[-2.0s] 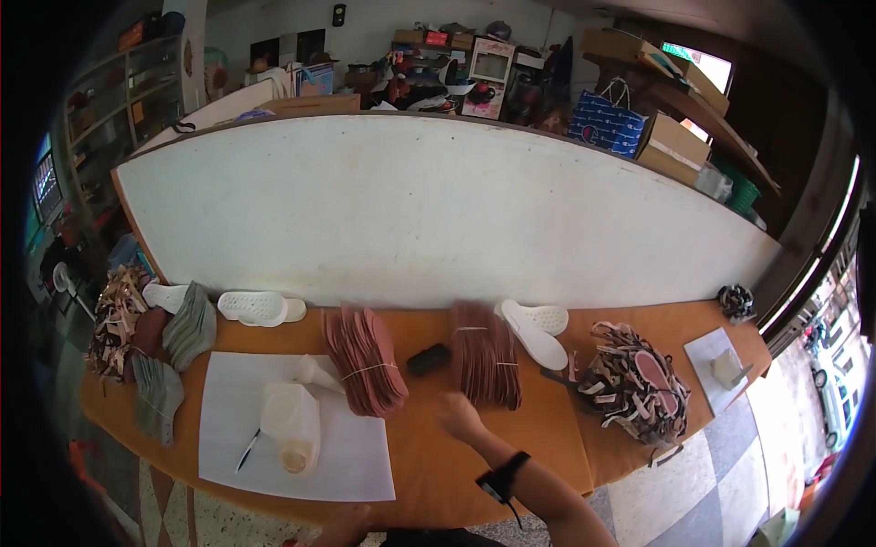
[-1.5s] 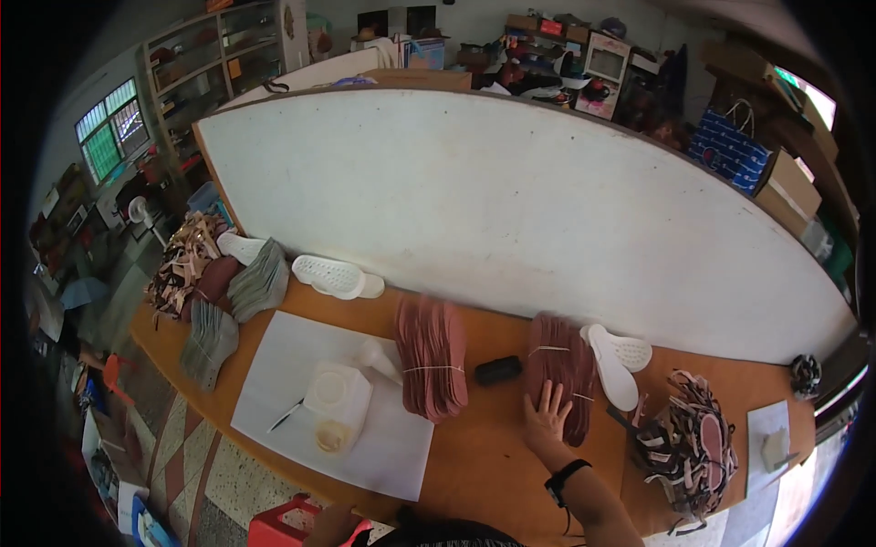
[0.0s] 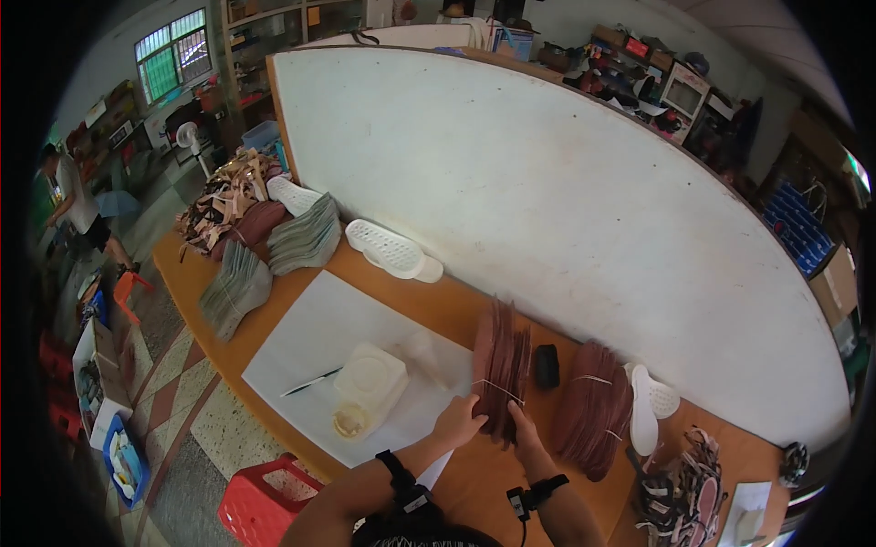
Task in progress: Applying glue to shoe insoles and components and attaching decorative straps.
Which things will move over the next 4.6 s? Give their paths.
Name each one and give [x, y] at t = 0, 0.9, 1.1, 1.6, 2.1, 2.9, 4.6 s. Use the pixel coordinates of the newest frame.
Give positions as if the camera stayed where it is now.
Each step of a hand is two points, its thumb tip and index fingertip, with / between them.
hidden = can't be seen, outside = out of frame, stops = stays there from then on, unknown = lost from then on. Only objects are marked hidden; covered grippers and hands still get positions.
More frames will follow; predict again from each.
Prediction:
translucent plastic glue container: [370, 387] [386, 374] [368, 391] stops
thin pale rubber band: [498, 387] [498, 387] [498, 387] [498, 387] [498, 387] [498, 387] [522, 434]
left hand: [485, 416]/[475, 393] [389, 372]/[381, 353] [328, 365]/[318, 354] [365, 363]/[353, 351] [390, 371]/[371, 328] [490, 419]/[468, 393] [481, 433]/[493, 422]
right hand: [511, 406]/[503, 403] [518, 409]/[544, 397] [516, 407]/[542, 396] [512, 407]/[539, 398] [515, 405]/[534, 402] [507, 404]/[516, 398] [502, 458]/[521, 451]

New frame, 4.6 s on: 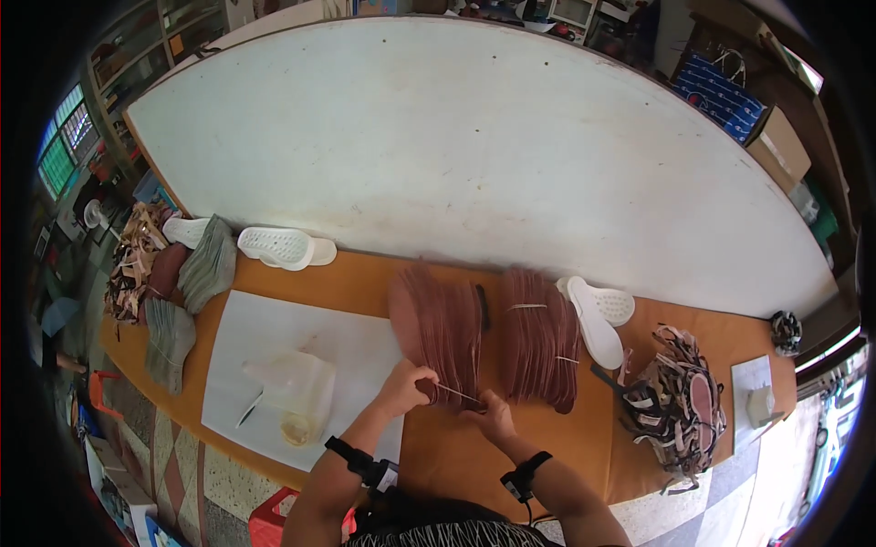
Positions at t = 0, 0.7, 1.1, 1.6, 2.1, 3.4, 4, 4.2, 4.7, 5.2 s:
teal toothbrush: [249, 410] [249, 410] [249, 410] [249, 410] [249, 410] [254, 398] [273, 444] [281, 437] [293, 440] [282, 440]
single maroon insole: hidden hidden hidden hidden [385, 362] [481, 456] [473, 453] [475, 450] [473, 443] [450, 436]
thin pale rubber band: [456, 391] [451, 424] [470, 426] hidden hidden [583, 416] stops
left hand: [429, 398]/[436, 382] [427, 440]/[421, 435] [446, 449]/[445, 443] [403, 420]/[386, 403] [397, 406]/[382, 393] [267, 421]/[262, 418] [281, 460]/[281, 444] [292, 453]/[292, 434] [298, 451]/[300, 434] [286, 458]/[287, 440]
right hand: [463, 414]/[480, 401] [464, 404]/[471, 406] [463, 419]/[460, 422] [590, 410]/[595, 406] [557, 423]/[566, 410] [475, 456]/[474, 441] [464, 455]/[461, 444] [468, 453]/[463, 442] [467, 446]/[459, 438] [444, 443]/[435, 432]

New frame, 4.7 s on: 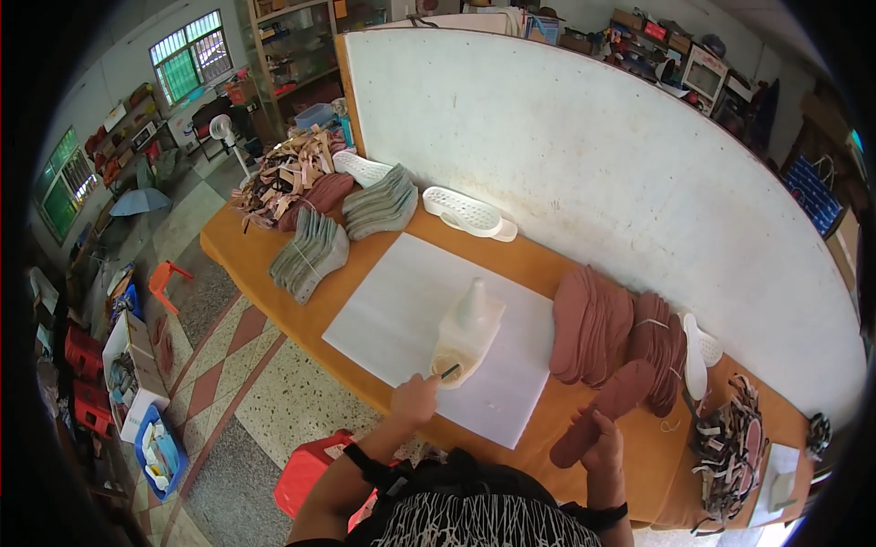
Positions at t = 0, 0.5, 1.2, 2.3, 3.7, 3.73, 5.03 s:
teal toothbrush: [445, 373] [435, 369] [425, 379] [455, 321] [497, 351] [498, 351] [499, 366]
single maroon insole: [602, 413] [589, 400] [549, 375] [501, 360] [546, 333] [546, 334] [586, 321]
left hand: [426, 391]/[432, 377] [411, 394]/[419, 378] [399, 406]/[406, 391] [431, 359]/[431, 339] [469, 383]/[469, 364] [469, 384]/[469, 365] [468, 400]/[467, 381]
right hand: [598, 413]/[591, 407] [584, 405]/[576, 396] [541, 386]/[543, 366] [496, 379]/[492, 358] [543, 336]/[541, 321] [545, 333]/[543, 317] [590, 318]/[594, 307]

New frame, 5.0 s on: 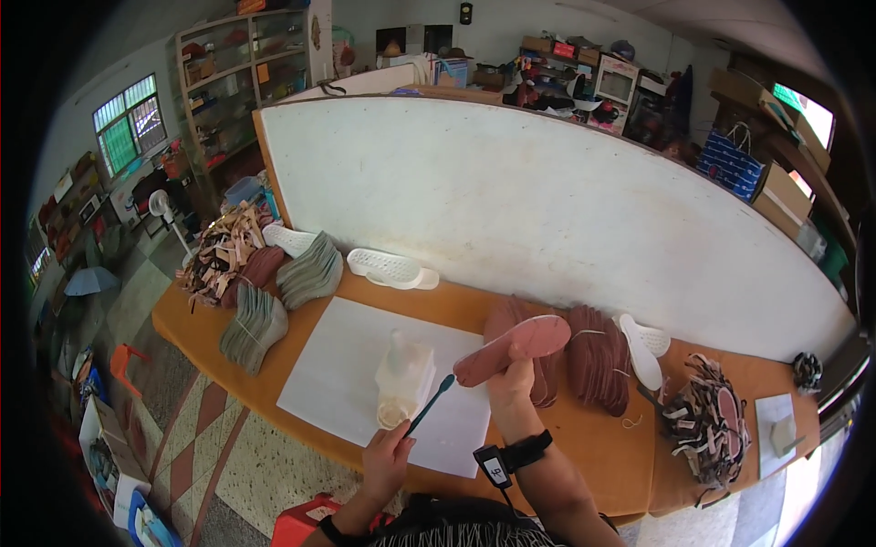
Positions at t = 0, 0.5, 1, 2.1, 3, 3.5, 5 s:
teal toothbrush: [428, 405] [381, 372] [367, 334] [449, 354] [453, 378] [454, 398] [376, 426]
single maroon insole: [512, 349] [480, 358] [467, 362] [497, 409] [491, 410] [484, 399] [510, 368]
left hand: [412, 441]/[408, 424] [399, 414]/[389, 408] [416, 370]/[397, 367] [415, 379]/[415, 364] [433, 409]/[429, 397] [435, 430]/[429, 416] [365, 454]/[361, 445]
right hand: [514, 344]/[517, 334] [483, 360]/[486, 350] [462, 370]/[462, 363] [498, 409]/[499, 401] [492, 408]/[490, 400] [491, 391]/[487, 384] [525, 366]/[523, 361]

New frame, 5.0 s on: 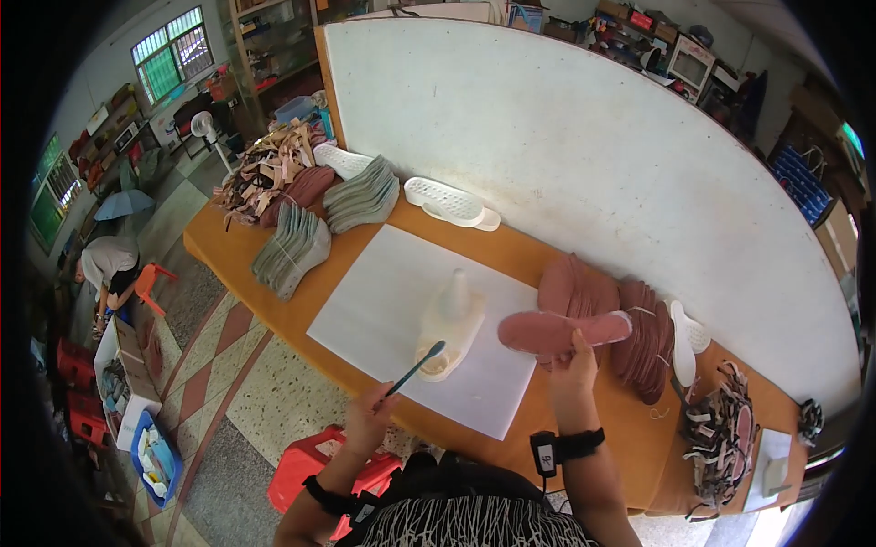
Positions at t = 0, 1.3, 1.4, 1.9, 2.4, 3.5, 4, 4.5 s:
teal toothbrush: [413, 371] [411, 350] [419, 341] [438, 337] [453, 350] [477, 309] [499, 300] [514, 298]
single maroon insole: [563, 331] [543, 339] [538, 336] [535, 328] [538, 331] [513, 339] [531, 348] [541, 352]
left hand: [396, 399]/[393, 389] [393, 383]/[389, 367] [402, 375]/[398, 359] [419, 369]/[416, 354] [434, 386]/[430, 369] [505, 365]/[478, 358] [468, 340]/[465, 332] [485, 328]/[478, 317]
right hand: [580, 332]/[576, 326] [557, 344]/[560, 336] [551, 341]/[553, 334] [546, 335]/[550, 327] [549, 338]/[550, 332] [559, 345]/[571, 329] [539, 353]/[537, 344] [550, 357]/[546, 350]

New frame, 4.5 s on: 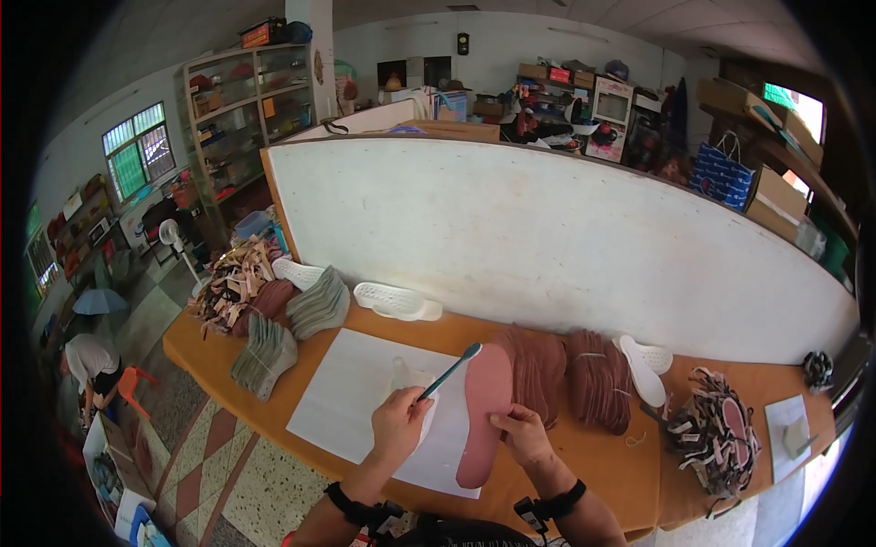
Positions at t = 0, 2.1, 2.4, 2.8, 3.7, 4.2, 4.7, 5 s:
teal toothbrush: [449, 372] [407, 431] [401, 378] [392, 362] [428, 401] [427, 416] [428, 428] [425, 438]
single maroon insole: [486, 413] [505, 390] [481, 396] [455, 404] [473, 448] [476, 445] [465, 429] [470, 416]
left hand: [429, 401]/[421, 393] [401, 463]/[393, 456] [415, 411]/[401, 414] [416, 396]/[401, 398] [400, 420]/[399, 407] [405, 440]/[402, 430] [412, 455]/[407, 446] [407, 465]/[402, 456]
right hand: [494, 415]/[490, 411] [516, 394]/[516, 391] [489, 402]/[494, 401] [455, 448]/[450, 448] [469, 441]/[472, 441] [475, 437]/[472, 436] [469, 413]/[466, 411] [476, 399]/[473, 396]

